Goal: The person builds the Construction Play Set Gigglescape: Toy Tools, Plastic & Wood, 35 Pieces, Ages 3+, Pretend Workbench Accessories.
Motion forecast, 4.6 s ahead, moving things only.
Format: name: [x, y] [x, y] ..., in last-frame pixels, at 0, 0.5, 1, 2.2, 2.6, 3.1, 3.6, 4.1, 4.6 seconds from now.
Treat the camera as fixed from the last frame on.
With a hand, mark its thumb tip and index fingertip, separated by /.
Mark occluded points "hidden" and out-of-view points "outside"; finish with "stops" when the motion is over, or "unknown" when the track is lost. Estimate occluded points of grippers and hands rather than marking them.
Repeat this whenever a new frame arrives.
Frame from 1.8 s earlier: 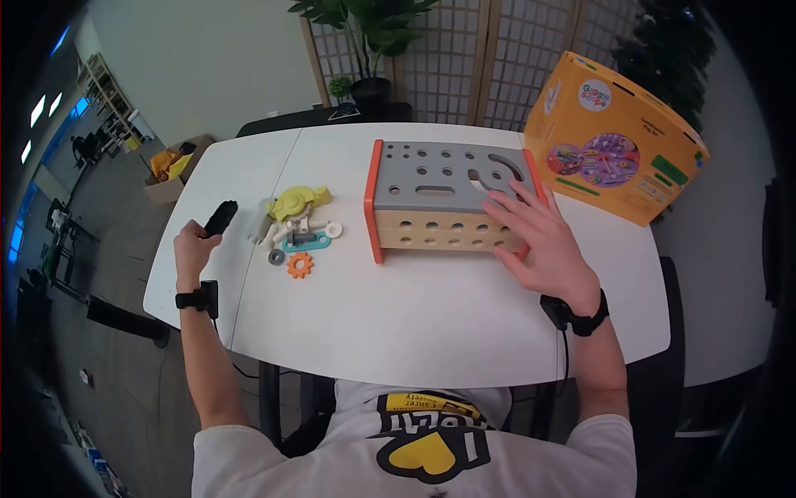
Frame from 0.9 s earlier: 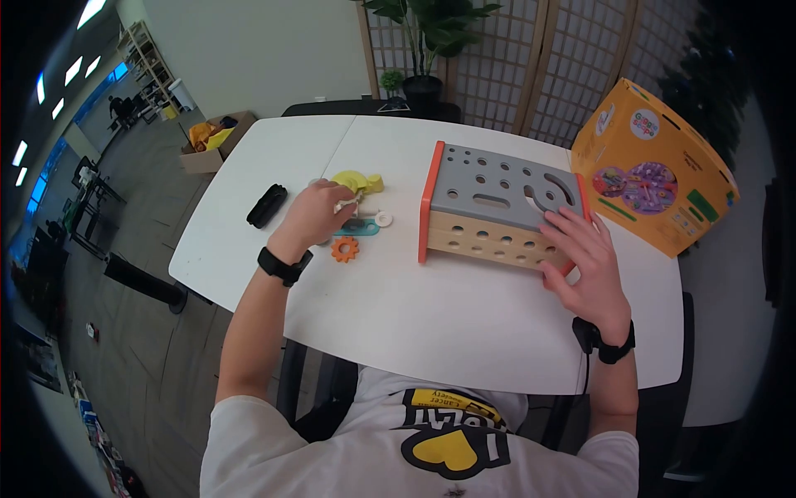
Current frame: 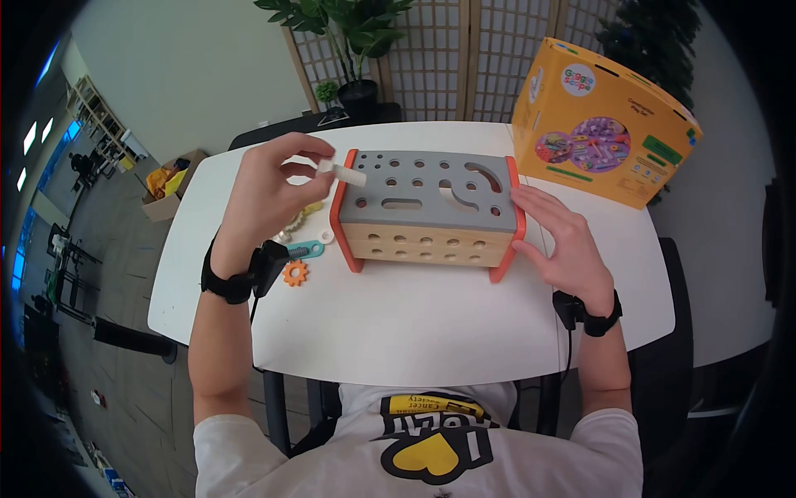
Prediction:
wooden toy toolbox with orange ends: [428, 212] [421, 230] [424, 239] [421, 239] [428, 243] [422, 240] stops
white toy bolt: [342, 173] [480, 199] [488, 219] [483, 220] hidden hidden hidden [488, 211] [486, 216]
left hand: [329, 174]/[332, 157] [481, 203]/[481, 186] [499, 209]/[500, 197] [472, 204]/[479, 211] [485, 203]/[479, 200] [498, 198]/[488, 195] [499, 209]/[495, 202] [488, 207]/[491, 212] [488, 218]/[498, 214]
right hand: [521, 247]/[516, 198] [510, 255]/[509, 209] stops

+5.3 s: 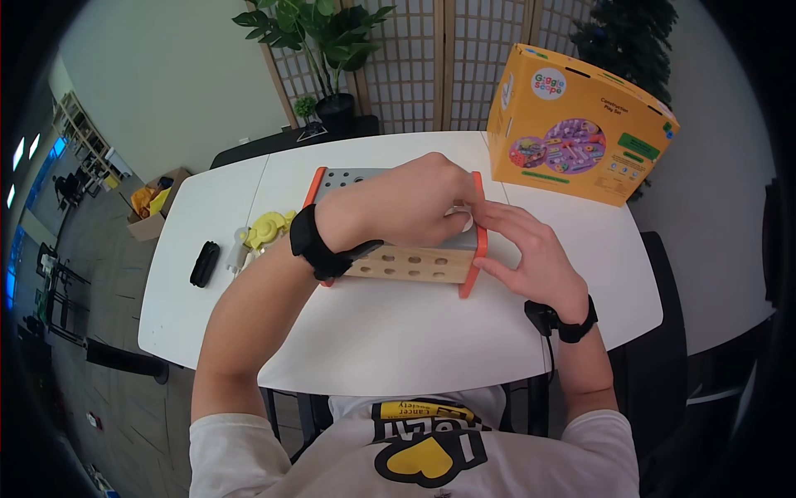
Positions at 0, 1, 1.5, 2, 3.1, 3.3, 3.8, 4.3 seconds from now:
wooden toy toolbox with orange ends: [400, 249] [401, 250] [403, 253] hidden [402, 251] [413, 257] [413, 259] [373, 217]
left hand: [457, 219]/[466, 219] [450, 224]/[458, 224] [454, 226]/[457, 223] [457, 219]/[450, 211] [451, 218]/[458, 217] [447, 225]/[443, 223] [458, 220]/[452, 215] [453, 239]/[460, 225]

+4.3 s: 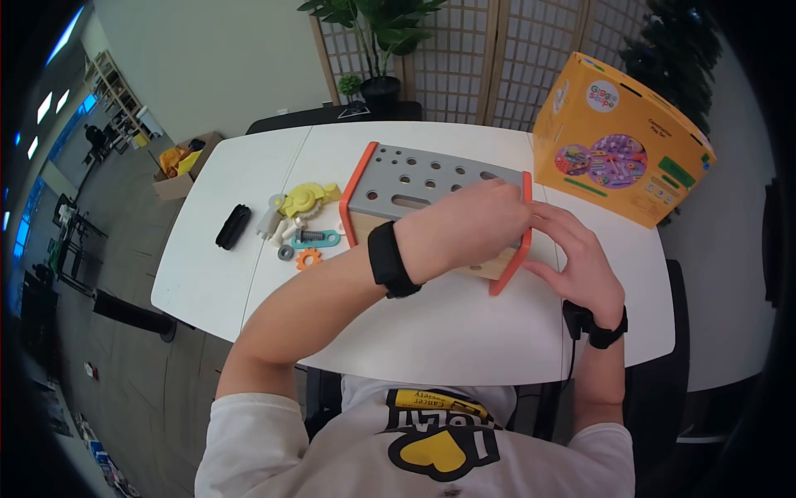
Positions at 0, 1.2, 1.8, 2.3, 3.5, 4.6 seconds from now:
wooden toy toolbox with orange ends: [425, 199] [450, 210] [449, 208] [451, 209] [472, 212] [459, 237]
white toy bolt: hidden [494, 238] [494, 239] [497, 238] [543, 181] [463, 201]
gray toy bolt: [311, 237] [322, 230] [432, 253] [444, 245] [515, 226] [446, 213]
left hand: [501, 232]/[510, 220] [310, 243]/[317, 229] [423, 272]/[428, 250] [445, 261]/[425, 241] [391, 249]/[427, 249] [384, 280]/[384, 258]
right hand: [529, 267]/[527, 218] [498, 292]/[515, 249] [495, 296]/[515, 251] [488, 294]/[512, 249] [551, 279]/[543, 228] [508, 157]/[496, 144]

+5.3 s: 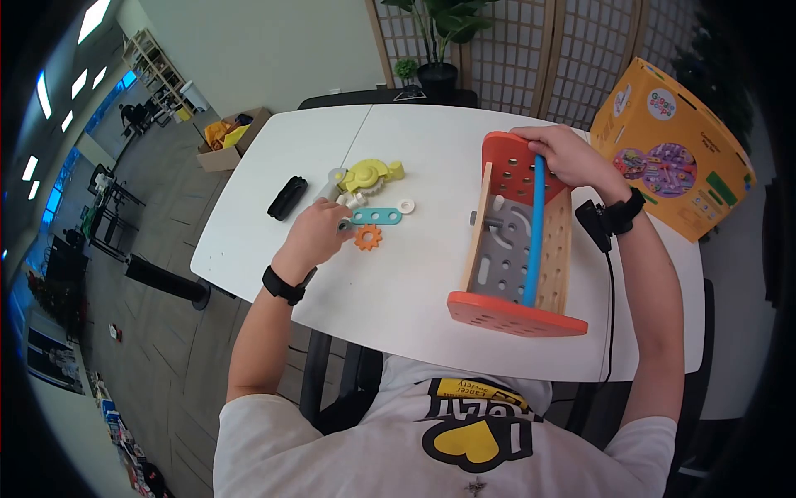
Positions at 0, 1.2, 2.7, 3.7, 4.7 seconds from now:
gray toy nut: [342, 225] [502, 190] [505, 231] stops
left hand: [350, 235]/[349, 220] [493, 196]/[493, 180] [473, 227]/[471, 221] stops
right hand: [532, 143]/[511, 135] [508, 208]/[504, 187] [505, 225]/[507, 223] [505, 228]/[507, 228] [507, 229]/[511, 236]

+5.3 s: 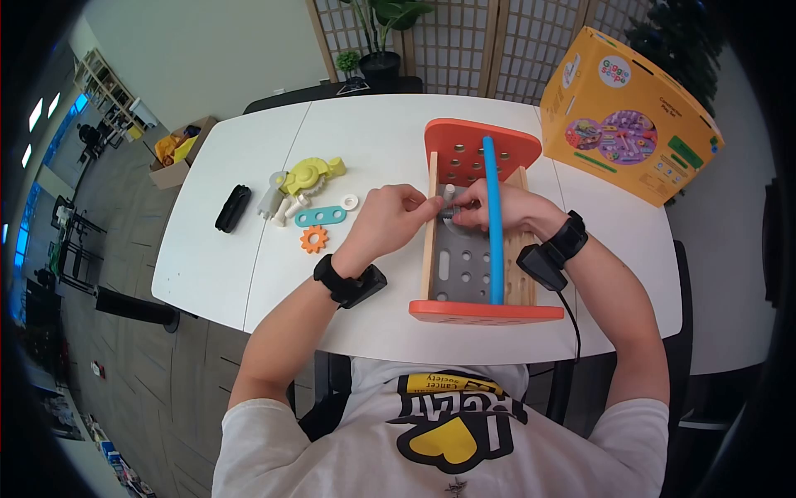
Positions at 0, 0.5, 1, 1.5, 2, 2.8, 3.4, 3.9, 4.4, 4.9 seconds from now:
right hand: [453, 222]/[466, 226] [444, 199]/[456, 209] [447, 202]/[456, 218] [445, 201]/[456, 224] [443, 208]/[458, 221] [444, 195]/[453, 207] [451, 195]/[453, 210] [448, 200]/[453, 221] [451, 207]/[453, 223] [450, 209]/[453, 224]

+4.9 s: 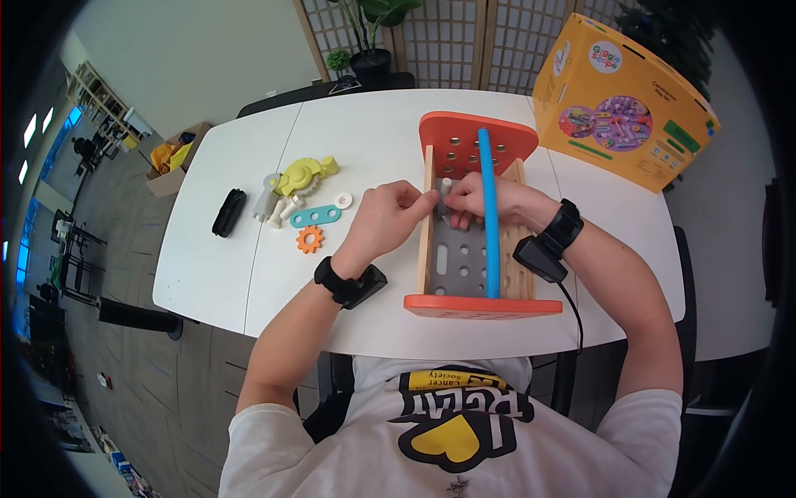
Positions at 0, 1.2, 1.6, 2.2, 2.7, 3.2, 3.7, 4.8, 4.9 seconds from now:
wooden toy toolbox with orange ends: [476, 229] [476, 229] [476, 229] [476, 229] [476, 229] [476, 229] [478, 228] [451, 203] [451, 199]
white toy bolt: [445, 184] hidden hidden hidden hidden hidden [448, 186] [492, 185] [492, 186]
gray toy bolt: [440, 208] hidden hidden hidden hidden hidden [447, 206] [466, 189] [466, 188]
gray toy nut: [443, 208] [441, 210] [440, 211] [439, 209] [439, 211] [439, 212] [439, 206] [464, 185] [464, 184]
right hand: [443, 203]/[448, 217] [438, 199]/[445, 213] [439, 199]/[445, 212] [437, 202]/[447, 216] [436, 202]/[446, 219] [434, 200]/[442, 218] [459, 197]/[462, 182] [556, 136]/[546, 160] [552, 131]/[537, 164]

